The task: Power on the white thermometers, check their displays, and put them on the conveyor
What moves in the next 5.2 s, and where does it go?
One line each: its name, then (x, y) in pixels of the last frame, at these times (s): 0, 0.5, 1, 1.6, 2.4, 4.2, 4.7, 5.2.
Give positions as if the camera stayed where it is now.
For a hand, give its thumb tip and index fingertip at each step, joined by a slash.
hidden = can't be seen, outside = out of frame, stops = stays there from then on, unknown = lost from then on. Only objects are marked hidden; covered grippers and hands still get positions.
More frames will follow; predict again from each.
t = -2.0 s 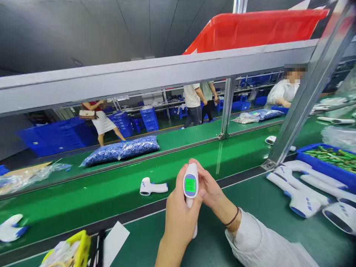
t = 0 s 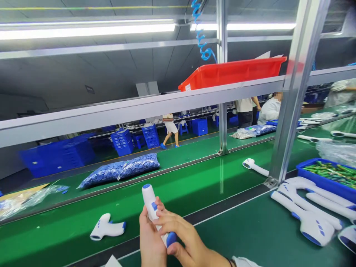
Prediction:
white and blue infrared thermometer: (156, 214) (150, 213) (146, 213) (147, 216) (155, 216) (164, 223) stops
right hand: (169, 252)/(153, 236) (169, 241)/(167, 226) (225, 68)/(233, 45) (209, 74)/(209, 73) unknown

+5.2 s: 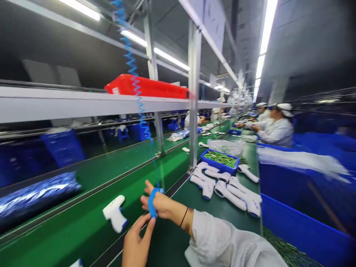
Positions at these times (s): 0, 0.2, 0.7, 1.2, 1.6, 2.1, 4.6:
white and blue infrared thermometer: (115, 213) (115, 213) (98, 216) (107, 221) (129, 225) (131, 226) outside
left hand: (155, 217)/(155, 218) (144, 215)/(147, 217) (89, 229)/(75, 235) (116, 215)/(104, 206) (136, 214)/(119, 197) (138, 214)/(119, 195) outside/(7, 257)
right hand: (137, 201)/(141, 182) (124, 195)/(125, 185) (92, 239)/(95, 217) (125, 194)/(119, 188) (131, 188)/(123, 189) (129, 193)/(125, 192) (112, 204)/(111, 201)

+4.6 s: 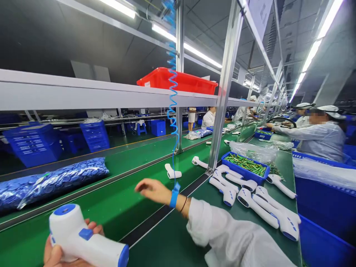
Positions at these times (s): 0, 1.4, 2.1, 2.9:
white and blue infrared thermometer: (83, 239) (123, 225) (123, 217) (105, 226)
white and blue infrared thermometer: (172, 172) (159, 182) (154, 198) (149, 204)
left hand: (62, 232)/(63, 221) (108, 213)/(103, 206) (125, 207)/(112, 208) (160, 205)/(145, 189)
right hand: (138, 194)/(137, 190) (172, 163)/(167, 167) (161, 170)/(157, 176) (155, 184)/(149, 180)

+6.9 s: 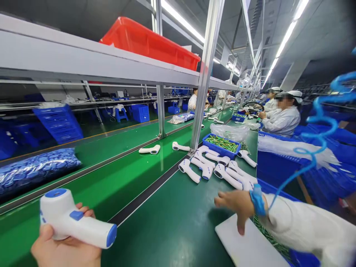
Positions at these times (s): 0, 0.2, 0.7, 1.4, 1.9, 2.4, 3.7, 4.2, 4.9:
white and blue infrared thermometer: (73, 220) (88, 216) (109, 207) (91, 198) (73, 203) (102, 199) (101, 199) (86, 212) outside
white and blue infrared thermometer: (150, 150) (150, 150) (150, 150) (129, 158) (164, 188) (169, 191) stops
left hand: (54, 222)/(59, 202) (70, 218)/(73, 203) (103, 195)/(85, 187) (96, 199)/(86, 186) (81, 205)/(60, 196) (110, 201)/(92, 190) (115, 193)/(91, 185) (69, 201)/(57, 191) outside
right hand: (245, 232)/(219, 208) (237, 261)/(220, 228) (163, 208)/(158, 195) (133, 161)/(136, 155) (171, 193)/(168, 185) (115, 169)/(106, 164) (102, 172)/(95, 178) (88, 195)/(81, 174) outside/(35, 262)

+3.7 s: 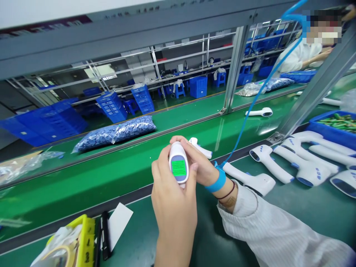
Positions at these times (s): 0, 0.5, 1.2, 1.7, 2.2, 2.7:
white and blue infrared thermometer: (179, 163) (171, 169) (120, 179) (135, 172) (139, 168) (166, 170)
white and blue infrared thermometer: (200, 148) (200, 148) (200, 148) (164, 157) (191, 140) (198, 137)
left hand: (191, 162)/(172, 147) (158, 155)/(150, 145) (101, 181)/(109, 174) (105, 176)/(109, 164) (122, 169)/(115, 163) (155, 160)/(154, 153)
right hand: (180, 138)/(174, 143) (172, 156)/(166, 135) (141, 201)/(144, 191) (163, 165)/(162, 156) (186, 142)/(181, 133) (207, 125)/(197, 131)

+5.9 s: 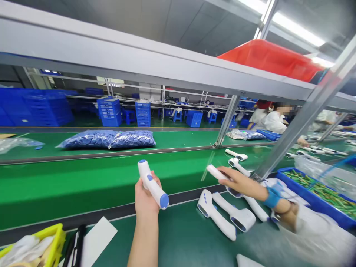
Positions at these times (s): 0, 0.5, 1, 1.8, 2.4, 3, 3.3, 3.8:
white and blue infrared thermometer: (214, 213) (214, 213) (214, 213) (212, 218) (231, 226) (244, 216) (244, 211) (251, 201)
white and blue infrared thermometer: (253, 204) (253, 204) (253, 204) (258, 203) (265, 202) stops
white and blue infrared thermometer: (235, 213) (235, 213) (235, 213) (235, 213) (255, 220) (279, 228) (275, 220) hidden
white and blue infrared thermometer: (152, 183) (196, 199) (164, 189) (170, 187) hidden hidden hidden hidden
white and blue infrared thermometer: (221, 177) outside outside outside stops
left hand: (145, 177)/(149, 170) (192, 183)/(182, 169) (177, 191)/(173, 188) (215, 222)/(210, 209) (233, 232)/(230, 216) (239, 227)/(243, 217) (246, 235)/(244, 219) (189, 181)/(181, 177)
right hand: (218, 180)/(215, 173) (312, 243)/(303, 248) outside/(313, 257) (260, 216)/(264, 212) unknown

